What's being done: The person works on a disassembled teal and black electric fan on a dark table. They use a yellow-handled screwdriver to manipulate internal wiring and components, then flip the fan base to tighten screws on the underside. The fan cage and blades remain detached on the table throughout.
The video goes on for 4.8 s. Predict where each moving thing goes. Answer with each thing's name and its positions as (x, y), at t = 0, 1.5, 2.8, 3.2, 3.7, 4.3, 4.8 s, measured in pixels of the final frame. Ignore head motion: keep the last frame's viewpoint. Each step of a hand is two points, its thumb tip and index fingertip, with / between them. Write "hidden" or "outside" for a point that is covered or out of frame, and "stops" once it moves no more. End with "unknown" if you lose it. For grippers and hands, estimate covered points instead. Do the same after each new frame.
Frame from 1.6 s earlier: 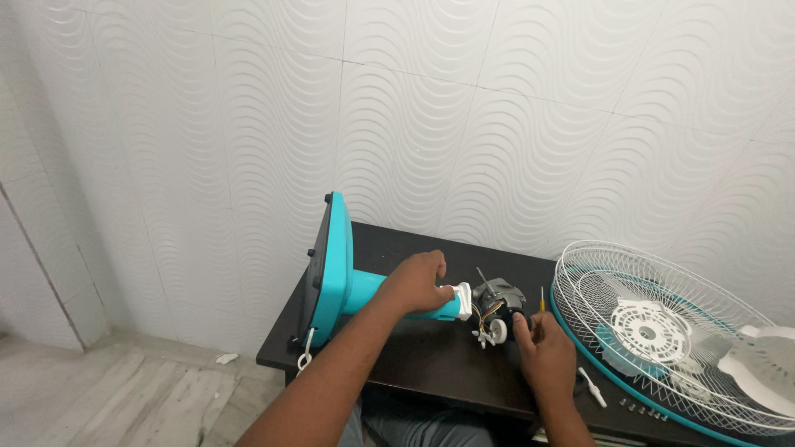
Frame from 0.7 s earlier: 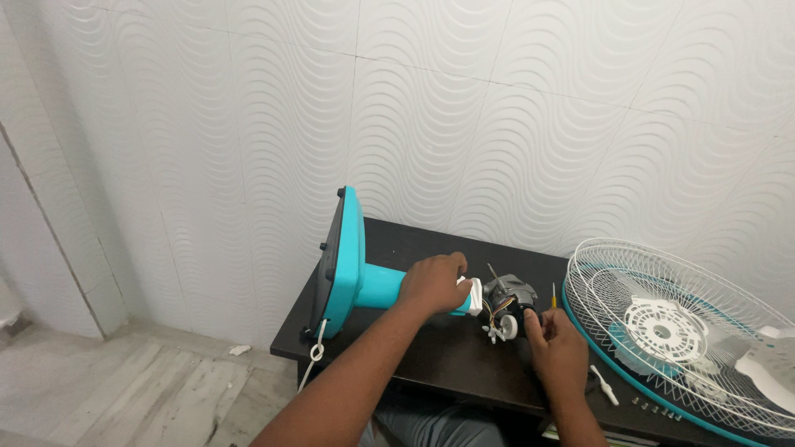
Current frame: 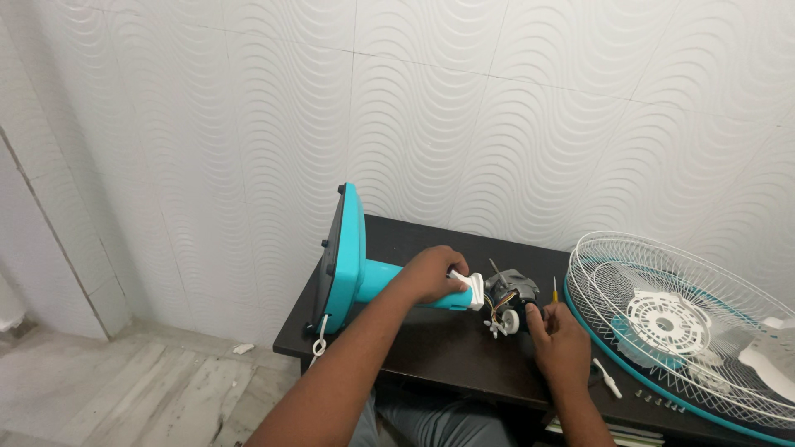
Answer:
left hand: (464, 289)/(463, 274) (468, 267)/(458, 270) (470, 268)/(450, 281) (469, 274)/(464, 274) (465, 274)/(466, 278) (460, 284)/(478, 272) (476, 255)/(451, 274)

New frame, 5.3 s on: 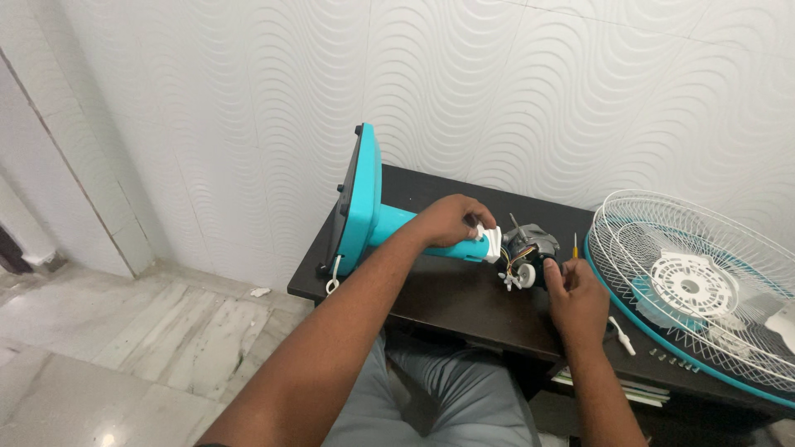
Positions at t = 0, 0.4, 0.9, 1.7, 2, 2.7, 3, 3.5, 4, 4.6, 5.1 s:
yellow-handled screwdriver: (575, 253) (575, 254) (574, 252) (572, 241) (500, 226) (495, 220) (492, 209) (499, 204) (688, 282) (636, 294) (635, 293)
white wing knob: (479, 231) (479, 230) (483, 229) (477, 228) (478, 233) (478, 236) (479, 234) (484, 221) (541, 258) (607, 301) (604, 309)
left hand: (477, 239)/(492, 226) (478, 216)/(484, 214) (481, 236)/(480, 218) (472, 208)/(475, 208) (482, 199)/(475, 219) (480, 194)/(472, 220) (480, 195)/(472, 224) (482, 194)/(467, 226) (486, 202)/(468, 229) (490, 207)/(473, 230) (483, 221)/(477, 226)
right hand: (547, 263)/(560, 282) (546, 264)/(560, 281) (547, 262)/(560, 281) (541, 258)/(548, 257) (465, 237)/(482, 238) (475, 241)/(475, 230) (490, 233)/(480, 215) (477, 223)/(483, 209) (637, 281)/(658, 273) (613, 314)/(618, 307) (618, 313)/(617, 305)

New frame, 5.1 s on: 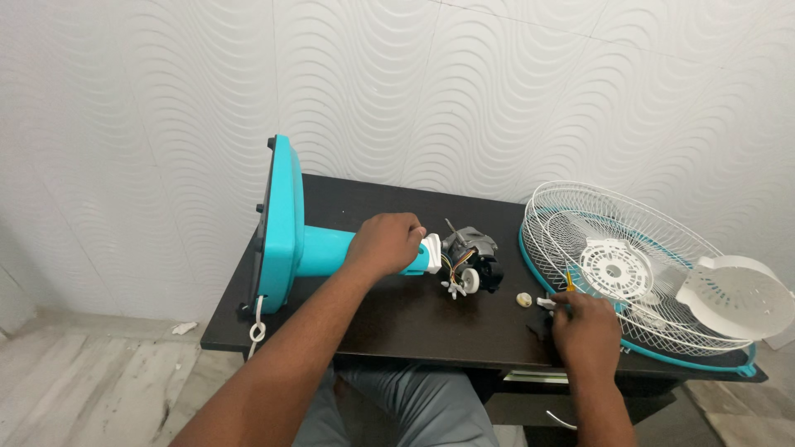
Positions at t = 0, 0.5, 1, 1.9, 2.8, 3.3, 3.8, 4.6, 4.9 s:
teal fan stand with motor: (327, 251) (323, 249) (313, 242) (325, 252) (326, 256) stops
yellow-handled screwdriver: (570, 283) (483, 288) (473, 293) (446, 294) (441, 295) (443, 289) (445, 287) (432, 285) (427, 279)
left hand: (422, 230)/(416, 234) (414, 253)/(413, 241) (408, 281)/(398, 266) (399, 292)/(400, 257) (398, 298)/(404, 262) (398, 297)/(397, 267) stops
right hand: (557, 305)/(556, 296) (479, 293)/(487, 283) (467, 294)/(470, 289) (440, 292)/(441, 290) (434, 290)/(439, 294) (434, 287)/(442, 286) (440, 284)/(443, 284) (442, 277)/(443, 309) (431, 281)/(436, 288)

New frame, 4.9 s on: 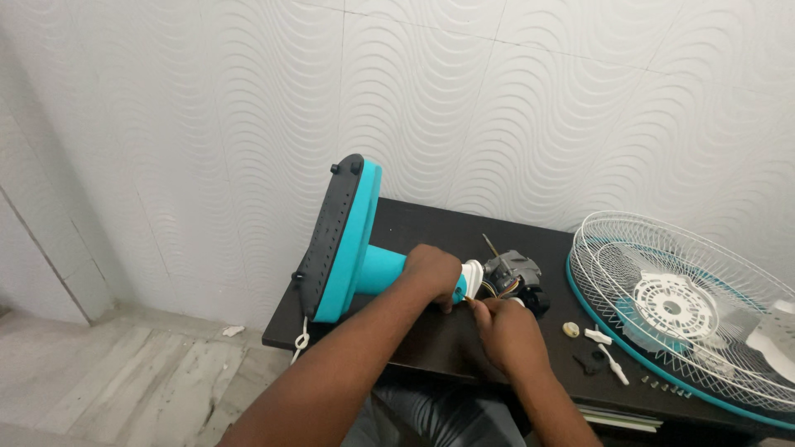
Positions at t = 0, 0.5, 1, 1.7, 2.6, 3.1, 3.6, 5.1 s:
yellow-handled screwdriver: (472, 302) (471, 304) (471, 304) (473, 304) (481, 311) (482, 312) (482, 315) (486, 319)

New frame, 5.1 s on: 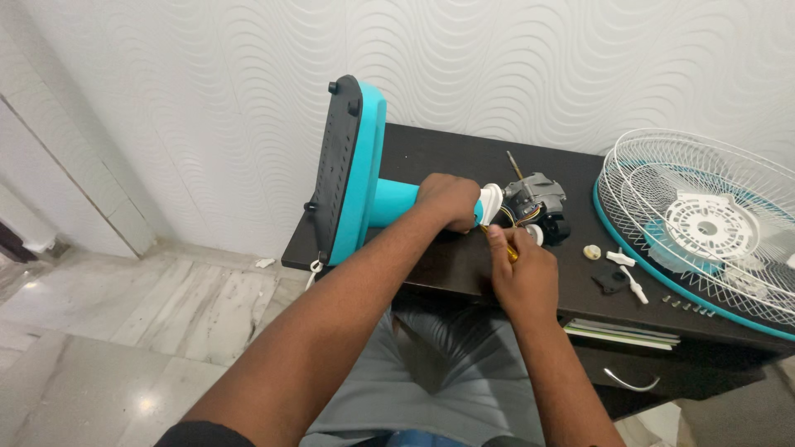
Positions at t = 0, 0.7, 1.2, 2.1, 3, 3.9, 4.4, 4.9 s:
yellow-handled screwdriver: (502, 243) (528, 220) (505, 213) (505, 240) (506, 245) stops
right hand: (489, 232)/(499, 232) (502, 232)/(500, 216) (493, 224)/(514, 204) (499, 234)/(509, 235) (497, 231)/(505, 232) stops

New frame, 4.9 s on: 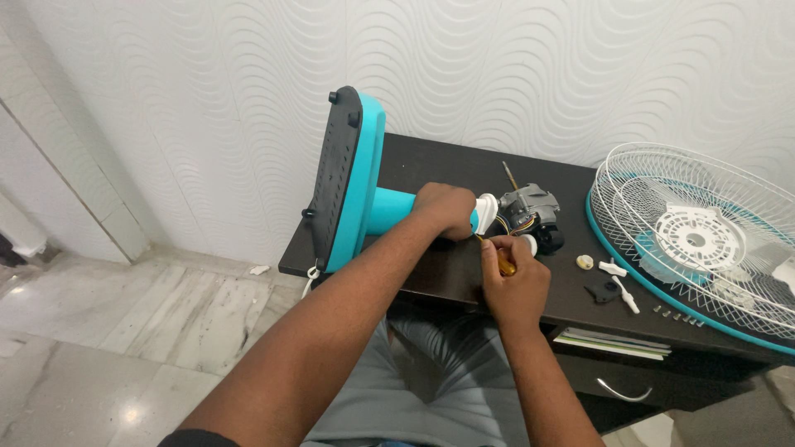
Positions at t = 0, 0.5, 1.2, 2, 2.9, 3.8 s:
yellow-handled screwdriver: (498, 257) (494, 256) (493, 253) (495, 260) (497, 261) (500, 223)
left hand: (457, 227)/(459, 218) (455, 229)/(459, 220) (455, 230)/(462, 218) (448, 246)/(452, 219) stops
right hand: (485, 243)/(493, 242) (482, 248)/(489, 242) (485, 253)/(492, 243) (485, 257)/(491, 247) (488, 253)/(491, 247) (462, 251)/(477, 239)

